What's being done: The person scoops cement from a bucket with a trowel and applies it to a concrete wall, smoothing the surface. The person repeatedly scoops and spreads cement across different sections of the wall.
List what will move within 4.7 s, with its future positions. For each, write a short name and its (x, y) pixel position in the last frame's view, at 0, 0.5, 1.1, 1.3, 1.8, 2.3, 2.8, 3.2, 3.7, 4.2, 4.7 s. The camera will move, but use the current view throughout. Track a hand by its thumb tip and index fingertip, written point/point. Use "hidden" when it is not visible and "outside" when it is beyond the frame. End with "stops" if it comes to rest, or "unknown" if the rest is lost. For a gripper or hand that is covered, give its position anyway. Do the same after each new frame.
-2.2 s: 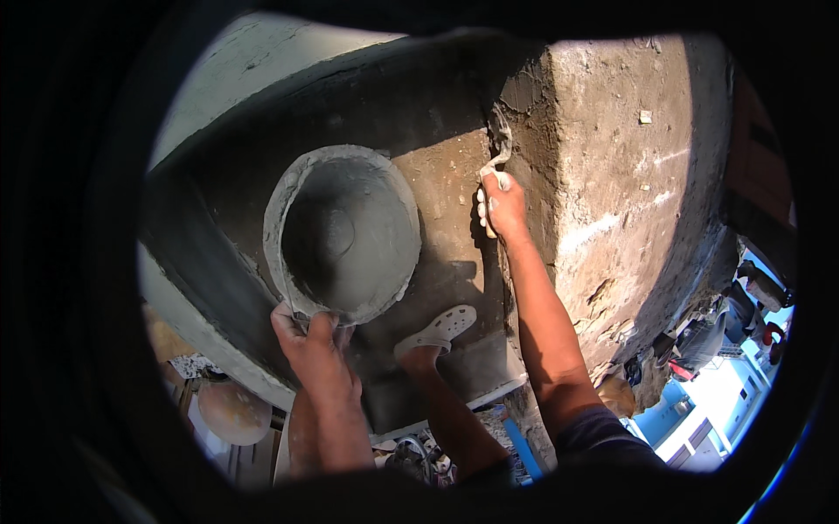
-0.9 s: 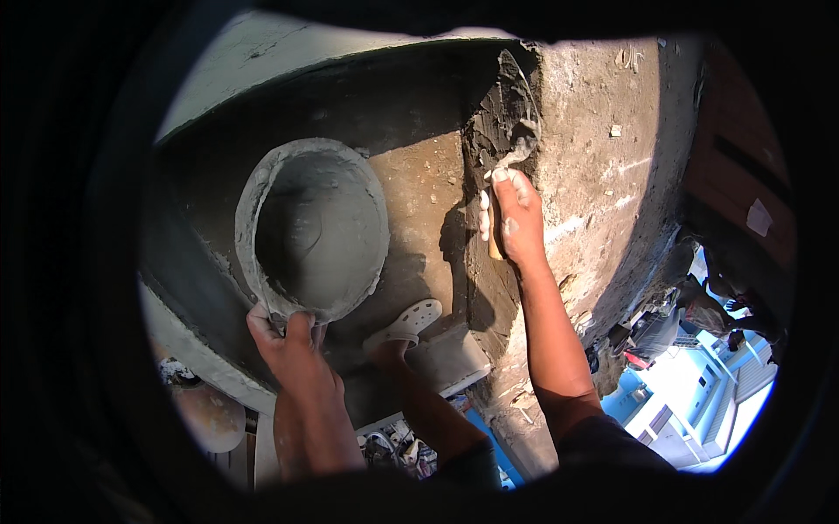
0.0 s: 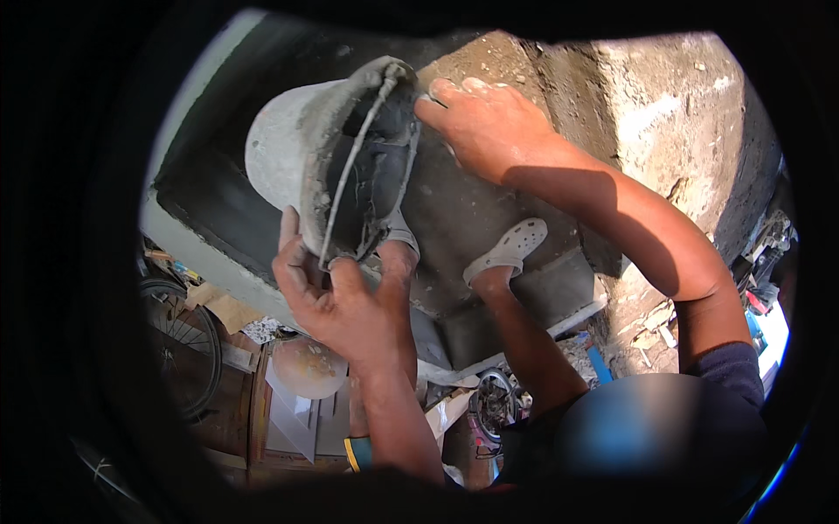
cement-coated bucket: (336, 157) (412, 163) (394, 164) (396, 168) (379, 182) (389, 177) (375, 177) (378, 168) (369, 168) (354, 162) (341, 164)
wooden-handled trowel: (393, 141) (428, 193) (527, 132) (540, 96) (556, 102) (566, 59) (615, 134) (587, 46) (605, 36) (563, 123) (558, 91)
left hand: (340, 260)/(313, 228) (417, 247)/(368, 219) (385, 253)/(350, 239) (388, 255)/(356, 243) (378, 269)/(349, 254) (373, 264)/(351, 251) (368, 267)/(343, 247) (367, 260)/(341, 240) (360, 259)/(337, 241) (345, 251)/(325, 234) (335, 254)/(314, 234)
right hand: (458, 135)/(434, 113) (467, 219)/(465, 189) (519, 173)/(524, 170) (528, 124)/(524, 130) (545, 137)/(542, 147) (558, 96)/(548, 106) (605, 178)/(596, 194) (572, 107)/(570, 113) (588, 74)/(582, 91) (554, 138)/(550, 152) (549, 114)/(548, 126)

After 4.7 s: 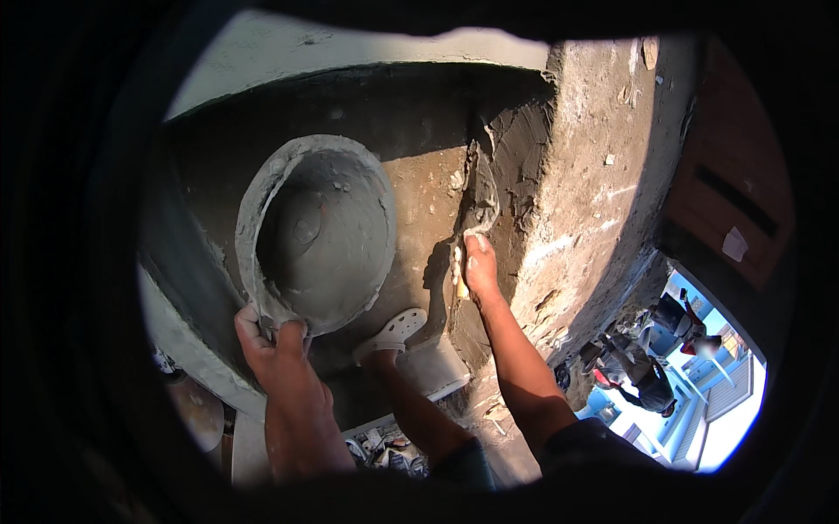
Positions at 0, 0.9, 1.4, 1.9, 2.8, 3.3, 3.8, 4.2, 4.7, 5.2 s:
cement-coated bucket: (316, 234) (286, 221) (307, 220) (336, 242) (396, 389) outside hidden hidden hidden hidden
wooden-handled trowel: (481, 212) (479, 200) (498, 159) (471, 228) (515, 381) (630, 505) (704, 517) hidden hidden hidden
left hand: (295, 321)/(266, 293) (269, 318)/(243, 288) (287, 319)/(263, 291) (316, 325)/(287, 298) (339, 453)/(323, 439) unknown
right hand: (468, 229)/(462, 238) (466, 218)/(460, 230) (479, 184)/(481, 190) (456, 248)/(450, 257) (513, 428)/(500, 417) (638, 498)/(627, 484) (674, 505)/(698, 509) outside outside unknown

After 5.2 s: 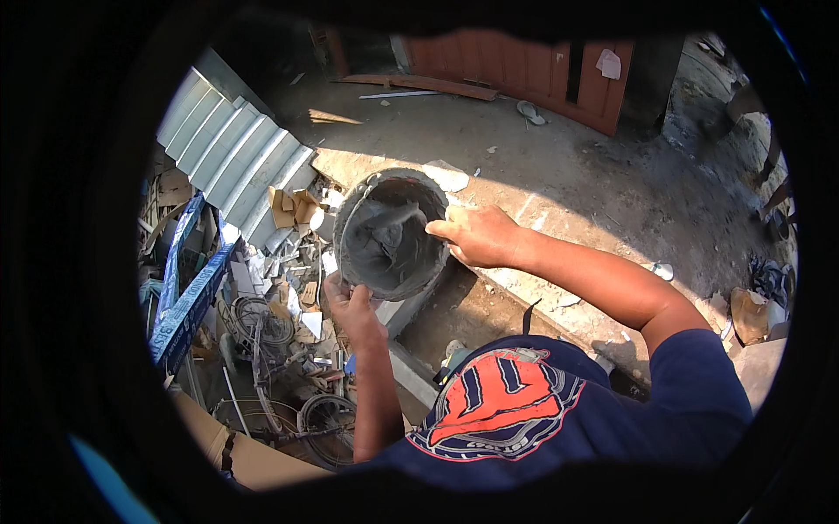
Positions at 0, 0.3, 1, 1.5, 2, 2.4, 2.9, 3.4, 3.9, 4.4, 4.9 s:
cement-coated bucket: (391, 234) (351, 208) (369, 158) (469, 184) (461, 279) (463, 340) (464, 338) (459, 340) (460, 336) stops
wooden-handled trowel: (406, 223) (375, 202) (410, 166) (486, 216) (517, 308) (534, 335) (522, 306) (505, 287) (496, 284) (521, 308) (521, 297)
left hand: (364, 284)/(347, 267) (336, 260)/(320, 241) (349, 214)/(336, 195) (438, 223)/(431, 199) (448, 312)/(439, 310) (461, 358)/(455, 360) (464, 358)/(459, 358) (459, 359)/(455, 361) (459, 356)/(455, 357) stops
right hand: (460, 245)/(441, 235) (419, 217)/(406, 202) (466, 185)/(454, 167) (505, 236)/(506, 220) (528, 323)/(532, 310) (537, 348)/(543, 343) (522, 318)/(525, 321) (509, 300)/(511, 304) (499, 295)/(502, 300) (523, 319)/(527, 323) (519, 313)/(523, 317)

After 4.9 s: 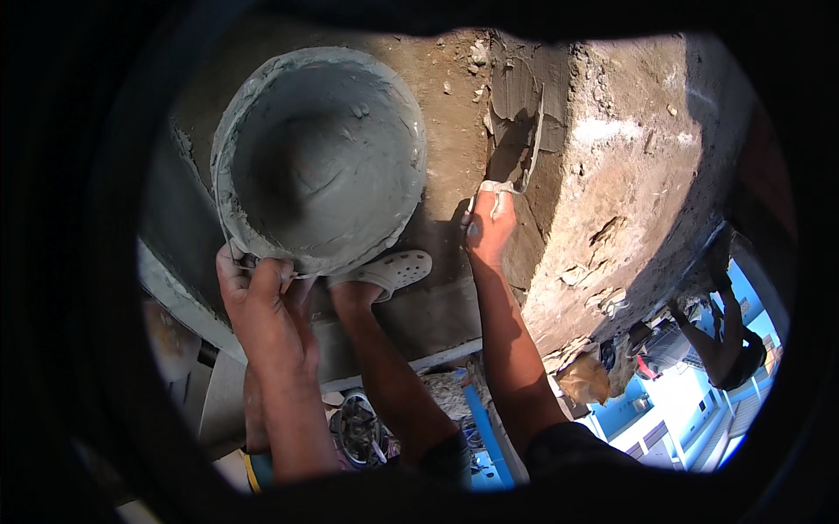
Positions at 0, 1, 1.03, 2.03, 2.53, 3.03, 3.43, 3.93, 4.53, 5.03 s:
cement-coated bucket: (319, 161) (332, 179) (333, 181) hidden hidden hidden hidden hidden hidden hidden
wooden-handled trowel: (519, 160) (527, 218) (516, 212) outside hidden hidden hidden hidden hidden hidden
left hand: (279, 258)/(257, 231) (294, 270)/(272, 243) (294, 270)/(272, 242) unknown
right hand: (486, 183)/(480, 195) (500, 237)/(490, 252) (496, 234)/(487, 251) outside unknown

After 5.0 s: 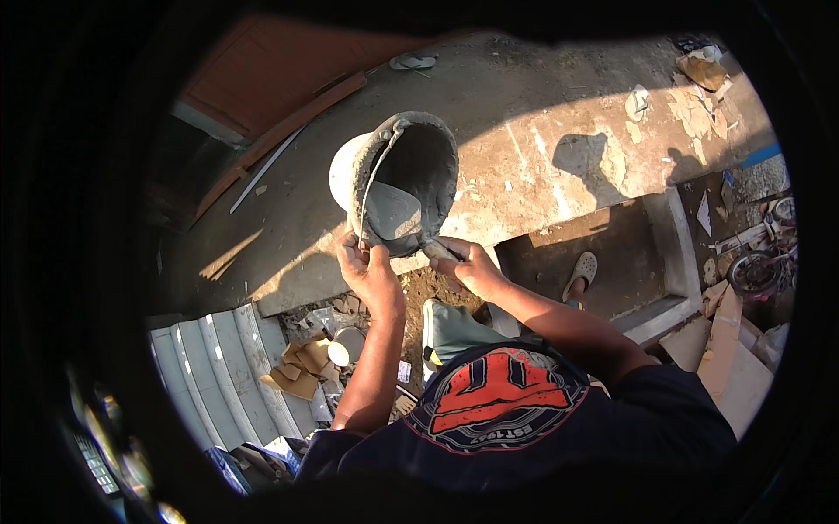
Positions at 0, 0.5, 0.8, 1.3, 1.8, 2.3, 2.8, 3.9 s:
cement-coated bucket: (395, 182) (534, 161) (579, 157) (610, 164) (608, 157) (598, 152) (601, 154) (607, 161)
wooden-handled trowel: (404, 223) (591, 225) (620, 262) (571, 237) (611, 210) (626, 203) (582, 223) (621, 206)
left hand: (378, 250)/(364, 233) (499, 190)/(489, 174) (564, 161)/(550, 156) (600, 156)/(593, 154) (602, 134)/(597, 140) (590, 131)/(587, 136) (598, 135)/(591, 138) (608, 144)/(599, 141)
right hand: (434, 264)/(427, 253) (614, 270)/(604, 259) (627, 295)/(625, 289) (566, 252)/(563, 258) (605, 218)/(605, 222) (618, 210)/(622, 214) (582, 235)/(573, 237) (617, 214)/(615, 215)

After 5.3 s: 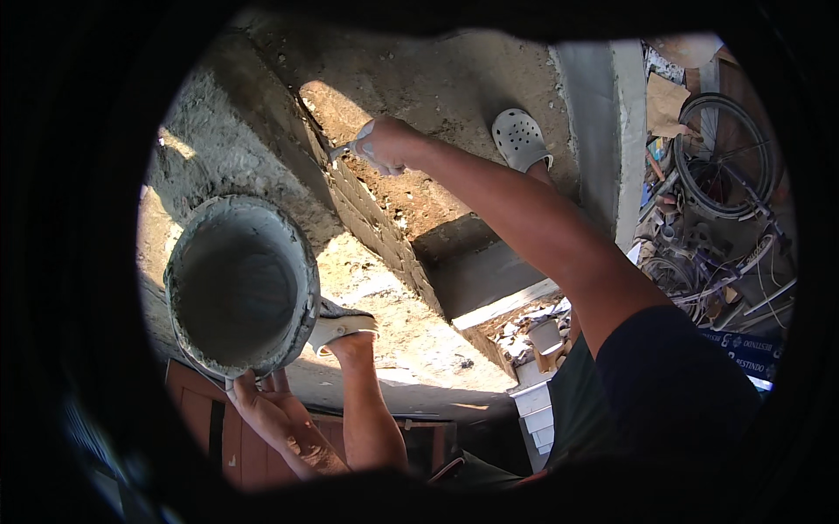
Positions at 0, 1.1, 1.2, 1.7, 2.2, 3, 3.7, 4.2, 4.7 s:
cement-coated bucket: (241, 286) (247, 283) (245, 280) (249, 279) (260, 277) hidden hidden hidden hidden
wooden-handled trowel: (326, 147) (325, 173) (365, 220) (363, 191) (313, 196) hidden hidden hidden hidden
left hand: (239, 356)/(230, 343) (244, 356)/(238, 340) (245, 357)/(238, 341) (248, 365)/(241, 349) (264, 358)/(256, 353) outside unknown
right hand: (351, 151)/(359, 158) (376, 205)/(372, 172) (405, 256)/(398, 226) (391, 196)/(390, 199) (363, 218)/(357, 181) unknown

